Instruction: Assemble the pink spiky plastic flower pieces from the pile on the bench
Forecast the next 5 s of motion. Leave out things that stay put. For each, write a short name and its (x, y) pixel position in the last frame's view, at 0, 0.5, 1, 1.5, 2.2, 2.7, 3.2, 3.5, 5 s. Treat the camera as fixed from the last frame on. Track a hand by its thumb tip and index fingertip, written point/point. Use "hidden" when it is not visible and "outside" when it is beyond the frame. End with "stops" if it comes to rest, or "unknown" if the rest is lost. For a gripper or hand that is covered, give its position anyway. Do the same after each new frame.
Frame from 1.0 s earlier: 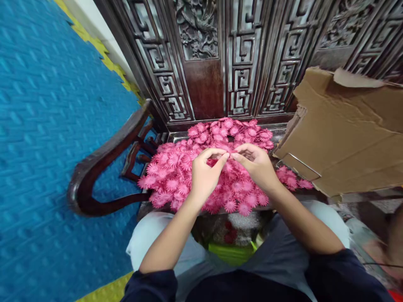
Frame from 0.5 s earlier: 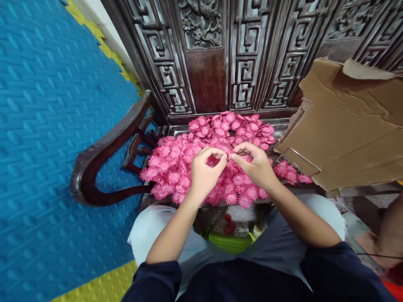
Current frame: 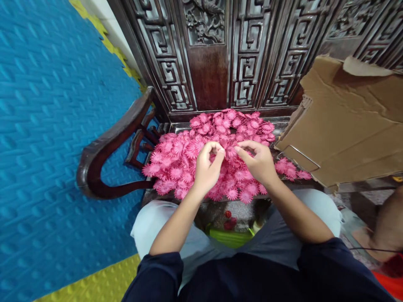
stack of pink spiky flower pieces: (230, 152) (236, 160) (241, 158) (239, 163) (238, 166) (236, 166) (235, 164) (239, 167) (232, 167)
left hand: (223, 150)/(222, 152) (221, 156)/(220, 159) (236, 163)/(229, 161) (239, 169)/(236, 164) (228, 165)/(228, 165) (229, 162)/(226, 163) (232, 164)/(232, 166) (242, 174)/(237, 162) (225, 165)/(224, 173)
right hand: (236, 149)/(234, 149) (250, 154)/(248, 157) (249, 160)/(250, 163) (245, 164)/(243, 167) (247, 161)/(246, 163) (242, 169)/(234, 155) (238, 164)/(233, 160) (243, 164)/(239, 162) (233, 168)/(245, 175)

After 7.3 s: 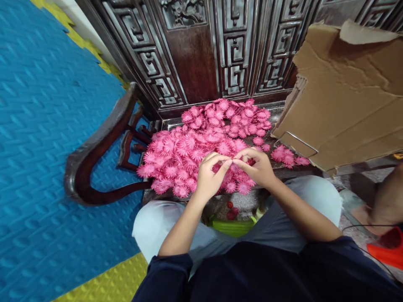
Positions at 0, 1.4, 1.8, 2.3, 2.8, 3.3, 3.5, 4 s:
stack of pink spiky flower pieces: (232, 159) (229, 160) (230, 160) (230, 161) (229, 161) (231, 157) (235, 150) (255, 136)
pink spiky flower piece: hidden hidden hidden hidden hidden hidden (220, 154) (158, 141)
left hand: (231, 161)/(231, 162) (228, 162)/(228, 163) (231, 162)/(225, 164) (229, 161)/(222, 165) (231, 158)/(225, 162) (225, 156)/(224, 159) (213, 152)/(212, 157) (150, 143)/(152, 144)
right hand: (234, 160)/(234, 161) (231, 162)/(232, 162) (232, 163)/(233, 161) (231, 164)/(229, 164) (228, 166)/(229, 165) (239, 156)/(237, 157) (242, 153)/(241, 154) (262, 136)/(261, 137)

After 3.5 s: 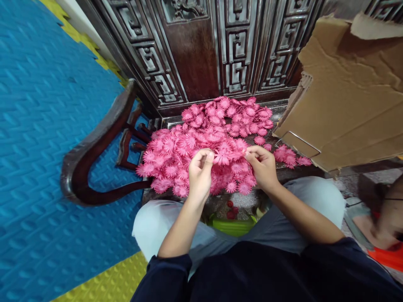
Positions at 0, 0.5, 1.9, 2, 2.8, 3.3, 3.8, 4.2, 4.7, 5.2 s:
stack of pink spiky flower pieces: (237, 150) (257, 136) (224, 150) (222, 152) (227, 165) (224, 162) (222, 160) (220, 161) (227, 159) (231, 166)
pink spiky flower piece: (222, 155) (158, 141) hidden hidden hidden hidden hidden hidden hidden hidden
left hand: (214, 152)/(214, 157) (149, 142)/(151, 143) (233, 168)/(227, 160) (240, 169)/(235, 165) (217, 161)/(218, 163) (211, 159)/(213, 161) (208, 158)/(210, 158) (206, 158)/(208, 158) (228, 170)/(228, 168) (231, 173)/(229, 173)
right hand: (244, 153)/(244, 154) (265, 136)/(264, 137) (223, 139)/(224, 145) (222, 144)/(224, 150) (232, 165)/(235, 167) (230, 168)/(234, 165) (227, 171)/(232, 173) (226, 171)/(231, 168) (229, 175)/(233, 172) (231, 179)/(234, 175)

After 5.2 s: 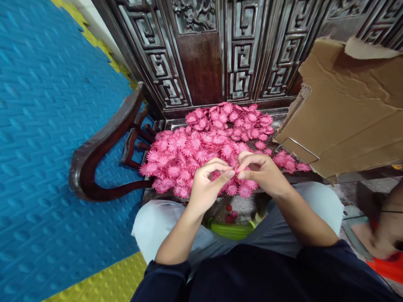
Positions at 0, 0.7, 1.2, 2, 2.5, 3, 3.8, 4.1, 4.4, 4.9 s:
stack of pink spiky flower pieces: (236, 166) (228, 164) (236, 147) (232, 160) (233, 164) (234, 161) (234, 150) (232, 151) (232, 156) (233, 160)
pink spiky flower piece: hidden (212, 164) (170, 139) hidden hidden hidden hidden hidden hidden hidden
pink spiky flower piece: hidden hidden hidden hidden hidden (226, 161) (180, 135) hidden hidden hidden
left hand: (235, 172)/(234, 173) (208, 158)/(208, 164) (173, 142)/(172, 142) (234, 167)/(232, 167) (233, 166)/(231, 167) (224, 161)/(223, 164) (183, 140)/(180, 138) (192, 142)/(189, 141) (235, 164)/(233, 162) (233, 164)/(233, 166)
right hand: (236, 177)/(238, 174) (236, 167)/(240, 167) (246, 153)/(248, 155) (234, 165)/(238, 165) (235, 167)/(238, 170) (239, 162)/(243, 165) (245, 154)/(247, 157) (240, 156)/(243, 159) (236, 164)/(238, 164) (235, 167)/(238, 167)

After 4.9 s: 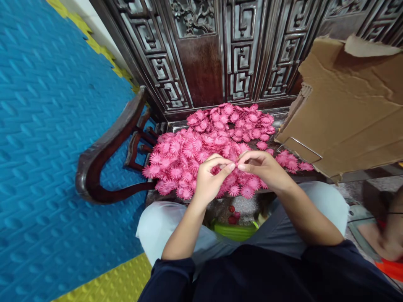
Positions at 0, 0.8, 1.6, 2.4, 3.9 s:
stack of pink spiky flower pieces: (235, 161) (237, 152) (233, 158) (235, 163) (234, 153)
left hand: (235, 165)/(235, 166) (185, 150)/(191, 157) (232, 164)/(232, 162) (232, 166)/(231, 169) (219, 153)/(219, 153)
right hand: (236, 167)/(239, 168) (249, 154)/(252, 157) (235, 163)/(238, 163) (235, 172)/(237, 170) (240, 162)/(241, 161)

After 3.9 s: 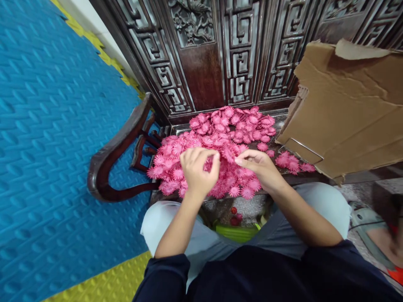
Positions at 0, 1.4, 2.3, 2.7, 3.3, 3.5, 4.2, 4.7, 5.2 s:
stack of pink spiky flower pieces: (230, 154) (231, 162) (237, 144) (228, 153) (232, 162) (230, 164) (234, 151) (233, 159) (232, 160)
left hand: (216, 154)/(216, 154) (224, 161)/(222, 166) (180, 145)/(180, 144) (219, 160)/(220, 159) (232, 165)/(231, 168) (222, 160)/(221, 165) (186, 144)/(185, 143) (235, 166)/(233, 166) (234, 162)/(229, 164)
right hand: (235, 162)/(237, 161) (235, 166)/(237, 167) (246, 151)/(247, 152) (233, 161)/(234, 162) (232, 170)/(234, 170) (233, 168)/(236, 169) (244, 155)/(246, 157) (235, 167)/(236, 167) (233, 164)/(233, 165)

